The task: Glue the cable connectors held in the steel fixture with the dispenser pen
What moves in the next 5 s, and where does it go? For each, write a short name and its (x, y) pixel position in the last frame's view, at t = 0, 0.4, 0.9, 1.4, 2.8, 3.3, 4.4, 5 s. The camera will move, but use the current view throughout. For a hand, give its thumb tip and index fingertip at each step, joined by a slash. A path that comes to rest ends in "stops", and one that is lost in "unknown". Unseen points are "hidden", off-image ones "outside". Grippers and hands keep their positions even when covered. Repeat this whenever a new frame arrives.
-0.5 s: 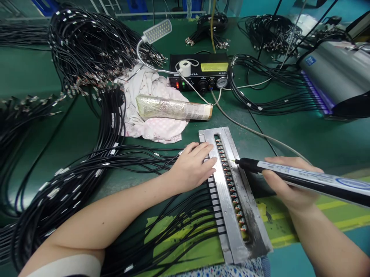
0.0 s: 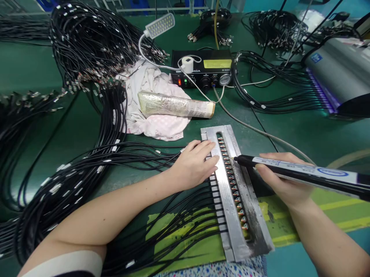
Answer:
black dispenser pen with white label: (303, 172) (300, 172) (300, 173) (301, 174) (305, 177) (303, 178) (313, 182) (310, 182)
right hand: (255, 162)/(257, 157) (256, 163)/(258, 158) (255, 163)/(258, 159) (255, 163)/(257, 159) (256, 166)/(260, 163) (256, 167)/(261, 163) (260, 169)/(263, 165) (260, 170)/(262, 166)

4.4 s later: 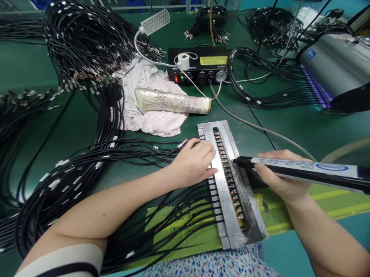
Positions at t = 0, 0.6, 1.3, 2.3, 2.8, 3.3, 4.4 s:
black dispenser pen with white label: (302, 170) (300, 170) (300, 170) (300, 174) (300, 173) (302, 174) (313, 184)
left hand: (217, 170)/(214, 157) (217, 169)/(213, 157) (217, 169)/(213, 157) (216, 169)/(213, 157) (216, 169)/(213, 157) (216, 169)/(214, 157) (225, 218)/(220, 182)
right hand: (254, 160)/(257, 157) (254, 161)/(256, 157) (255, 161)/(257, 157) (254, 164)/(255, 162) (254, 165)/(257, 162) (254, 165)/(256, 163) (258, 171)/(263, 172)

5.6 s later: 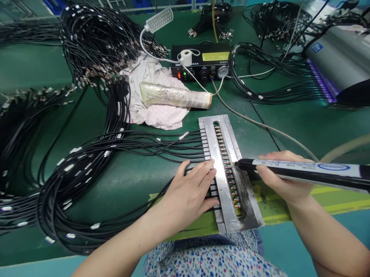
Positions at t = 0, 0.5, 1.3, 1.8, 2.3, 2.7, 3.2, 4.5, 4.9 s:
black dispenser pen with white label: (302, 171) (309, 179) (304, 177) (303, 179) (307, 180) (311, 188) (307, 185) (313, 186) (319, 201)
left hand: (219, 199)/(218, 172) (219, 199)/(219, 174) (223, 205)/(224, 186) stops
right hand: (256, 162)/(258, 160) (268, 169)/(268, 164) (259, 167)/(261, 165) (258, 169)/(260, 167) (263, 168)/(265, 164) (264, 175)/(265, 172) (259, 172)/(262, 170) (272, 175)/(274, 166) (268, 185)/(271, 180)

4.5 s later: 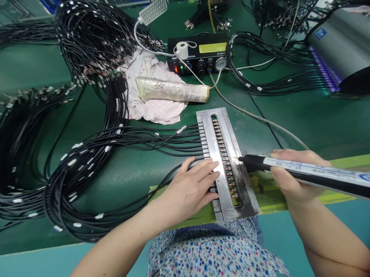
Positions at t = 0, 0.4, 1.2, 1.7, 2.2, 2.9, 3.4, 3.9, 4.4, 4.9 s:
black dispenser pen with white label: (308, 172) (313, 187) (309, 182) (308, 183) (315, 189) (311, 188) (310, 188) (310, 187) (316, 189) (314, 191)
right hand: (268, 164)/(270, 155) (264, 174)/(266, 169) (260, 170)/(261, 169) (259, 171)/(261, 169) (268, 177)/(269, 172) (261, 175)/(262, 174) (260, 178)/(263, 174) (260, 175)/(262, 173) (268, 179)/(271, 175) (264, 180)/(266, 180)

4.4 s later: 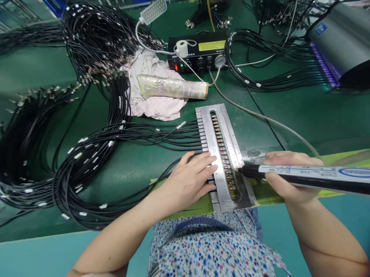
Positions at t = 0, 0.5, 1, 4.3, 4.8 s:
black dispenser pen with white label: (308, 176) (306, 178) (305, 180) hidden (315, 189)
left hand: (215, 185)/(219, 170) (214, 187)/(220, 176) (214, 187)/(220, 176) (221, 204)/(224, 183) (226, 211)/(224, 185)
right hand: (263, 169)/(266, 165) (259, 171)/(261, 169) (258, 171)/(260, 170) unknown

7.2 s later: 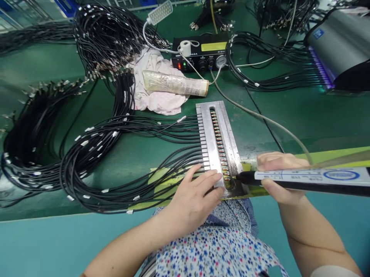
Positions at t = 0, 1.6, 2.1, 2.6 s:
black dispenser pen with white label: (304, 179) (305, 178) (332, 167) hidden
left hand: (220, 196)/(224, 191) (221, 197)/(224, 191) (221, 198)/(225, 192) (206, 174)/(208, 169)
right hand: (259, 177)/(260, 173) (256, 177)/(258, 175) (319, 163)/(309, 153) unknown

